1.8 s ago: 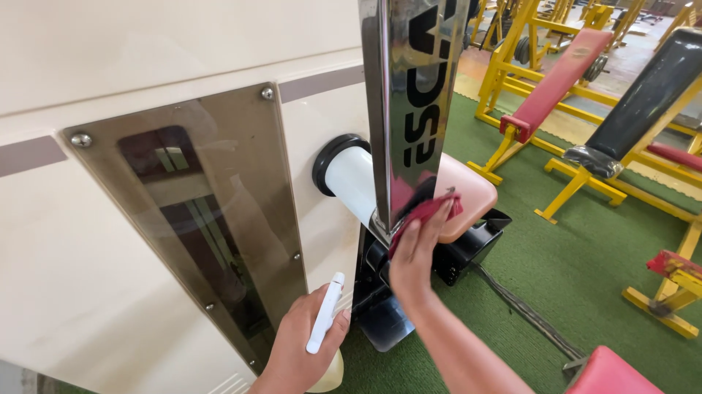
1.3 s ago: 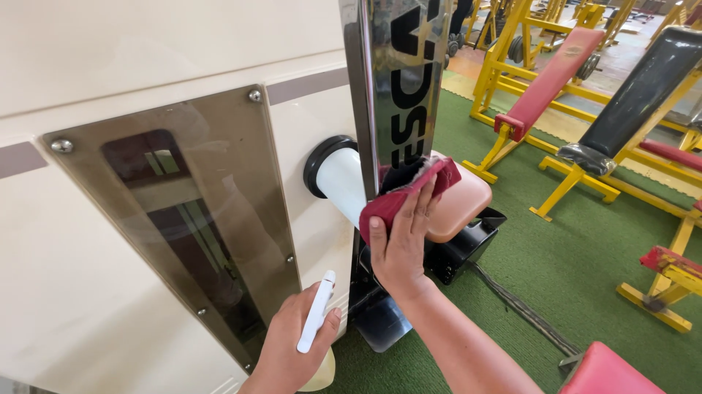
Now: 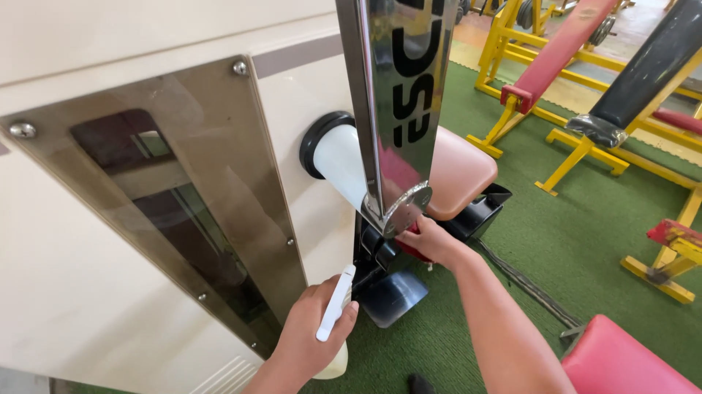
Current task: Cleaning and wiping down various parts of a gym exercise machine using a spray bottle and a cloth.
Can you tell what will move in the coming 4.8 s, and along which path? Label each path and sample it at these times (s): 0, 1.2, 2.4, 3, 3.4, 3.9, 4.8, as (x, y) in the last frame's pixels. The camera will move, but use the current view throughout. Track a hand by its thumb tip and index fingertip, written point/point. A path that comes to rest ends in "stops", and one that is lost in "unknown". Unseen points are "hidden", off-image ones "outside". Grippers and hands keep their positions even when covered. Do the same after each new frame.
spray bottle with white nozzle: (331, 322) (330, 322) (378, 294) (377, 294) (372, 296) (381, 294) (379, 299)
dark red cleaning cloth: (415, 243) (385, 264) (406, 274) (413, 241) stops
left hand: (352, 306)/(347, 280) (349, 308)/(343, 281) (394, 283)/(385, 263) (393, 285)/(385, 262) (389, 285)/(380, 266) (397, 283)/(387, 260) (396, 288)/(387, 265)
right hand: (397, 237)/(404, 225) (390, 288)/(370, 266) (418, 250)/(390, 252) (399, 251)/(403, 237) (413, 233)/(417, 216) (416, 230)/(413, 221) (412, 235)/(420, 217)

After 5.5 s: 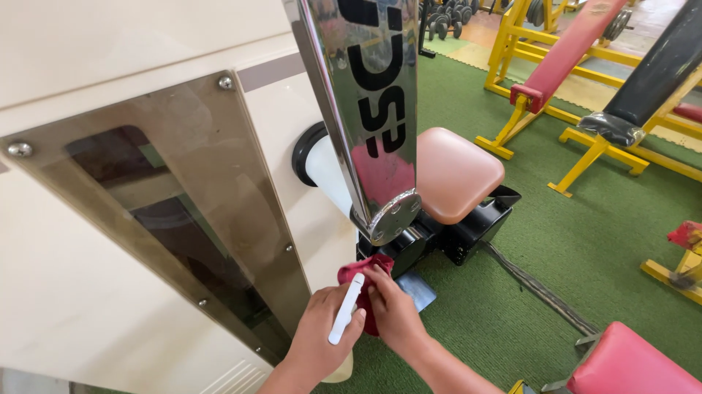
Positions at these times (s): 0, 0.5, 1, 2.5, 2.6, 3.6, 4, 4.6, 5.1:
spray bottle with white nozzle: (341, 325) (337, 327) (339, 325) (212, 273) (211, 273) (208, 281) (225, 289) (238, 285) (196, 285)
dark red cleaning cloth: (366, 287) (373, 295) (370, 303) (306, 168) (309, 173) (311, 205) (326, 173) (314, 168) (262, 215)
left hand: (360, 313)/(355, 285) (352, 311)/(343, 280) (352, 314)/(343, 285) (229, 263)/(236, 235) (228, 263)/(234, 233) (226, 269)/(235, 243) (244, 280)/(249, 250) (256, 276)/(264, 246) (213, 274)/(213, 246)
right hand: (371, 291)/(366, 269) (384, 276)/(368, 272) (378, 280)/(361, 276) (284, 176)/(306, 145) (287, 168)/(314, 147) (295, 241)/(298, 201) (279, 179)/(333, 146) (294, 195)/(296, 151) (275, 235)/(256, 218)

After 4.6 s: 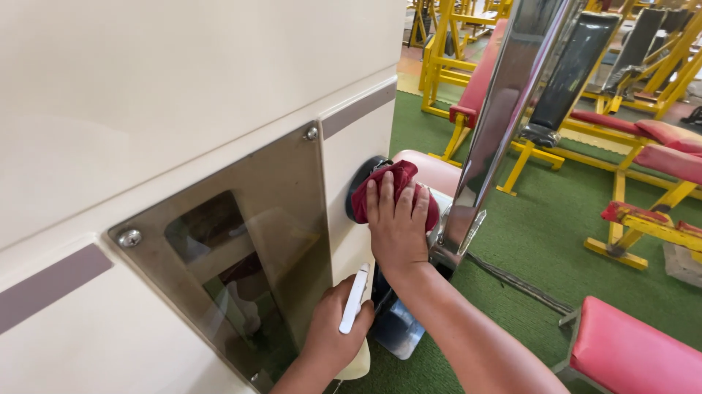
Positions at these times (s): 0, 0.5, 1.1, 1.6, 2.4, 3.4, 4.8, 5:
spray bottle with white nozzle: (350, 318) (322, 325) (241, 300) (161, 251) outside outside hidden hidden
dark red cleaning cloth: (393, 194) (342, 246) (308, 258) (294, 231) (38, 184) outside (276, 85) (275, 81)
left hand: (368, 305)/(363, 276) (340, 311)/(325, 284) (256, 269)/(233, 238) (165, 218)/(135, 204) outside outside outside outside
right hand: (373, 222)/(374, 181) (358, 264)/(337, 250) (313, 244)/(299, 243) (304, 224)/(292, 224) (9, 265)/outside outside (255, 90)/(287, 55) (250, 76)/(290, 53)

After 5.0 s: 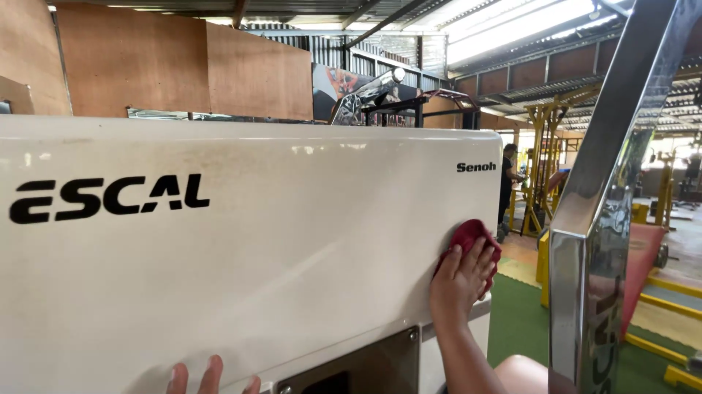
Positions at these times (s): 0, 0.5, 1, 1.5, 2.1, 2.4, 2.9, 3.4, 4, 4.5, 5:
spray bottle with white nozzle: hidden (291, 389) outside outside outside outside outside outside outside outside outside
dark red cleaning cloth: (469, 254) (451, 215) (379, 351) (358, 282) outside (250, 337) outside outside outside outside (451, 351)
left hand: (241, 372)/(246, 362) (256, 367)/(274, 358) outside/(259, 374) outside outside outside outside outside outside outside outside
right hand: (454, 249)/(483, 236) (428, 216)/(456, 189) (359, 382)/(366, 348) (326, 311)/(349, 261) outside (210, 387)/(210, 338) outside outside/(274, 393) outside outside (441, 352)/(477, 337)

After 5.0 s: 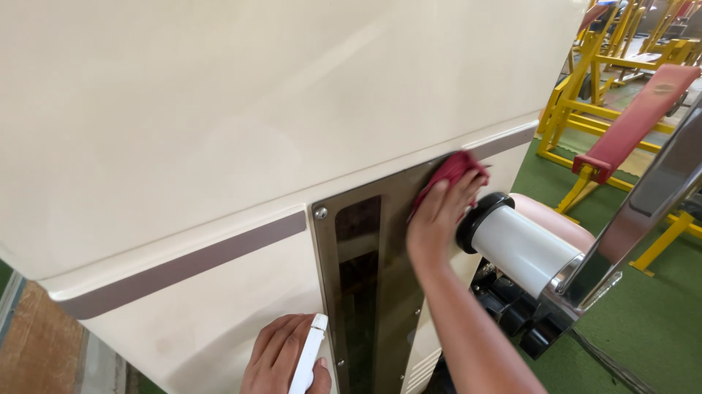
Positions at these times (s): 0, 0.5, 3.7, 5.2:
spray bottle with white nozzle: (307, 359) (324, 329) (455, 294) outside
dark red cleaning cloth: (450, 183) (484, 157) (633, 208) (414, 364)
left hand: (316, 361)/(311, 319) (328, 332)/(325, 299) (437, 300)/(446, 286) outside/(424, 374)
right hand: (440, 183)/(477, 170) (477, 158)/(507, 151) (582, 224)/(660, 197) outside

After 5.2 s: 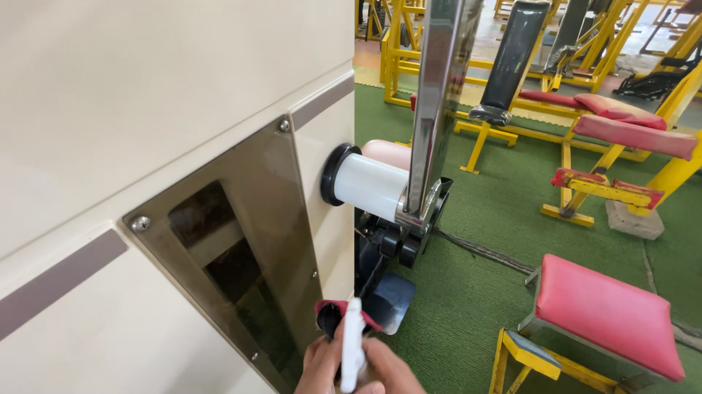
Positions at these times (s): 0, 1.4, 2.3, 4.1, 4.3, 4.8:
spray bottle with white nozzle: (352, 356) (469, 278) (438, 269) (457, 272) stops
dark red cleaning cloth: (340, 317) (364, 137) hidden (446, 89) (438, 114) (436, 132)
left hand: (376, 382)/(351, 320) (392, 155)/(371, 126) (419, 146)/(415, 151) (457, 99)/(445, 90) (467, 130)/(420, 102) (457, 141)/(427, 117)
right hand: (354, 371)/(351, 341) (456, 284)/(458, 272) (426, 273)/(436, 262) (467, 279)/(453, 271) (462, 276)/(452, 268) (452, 275)/(449, 265)

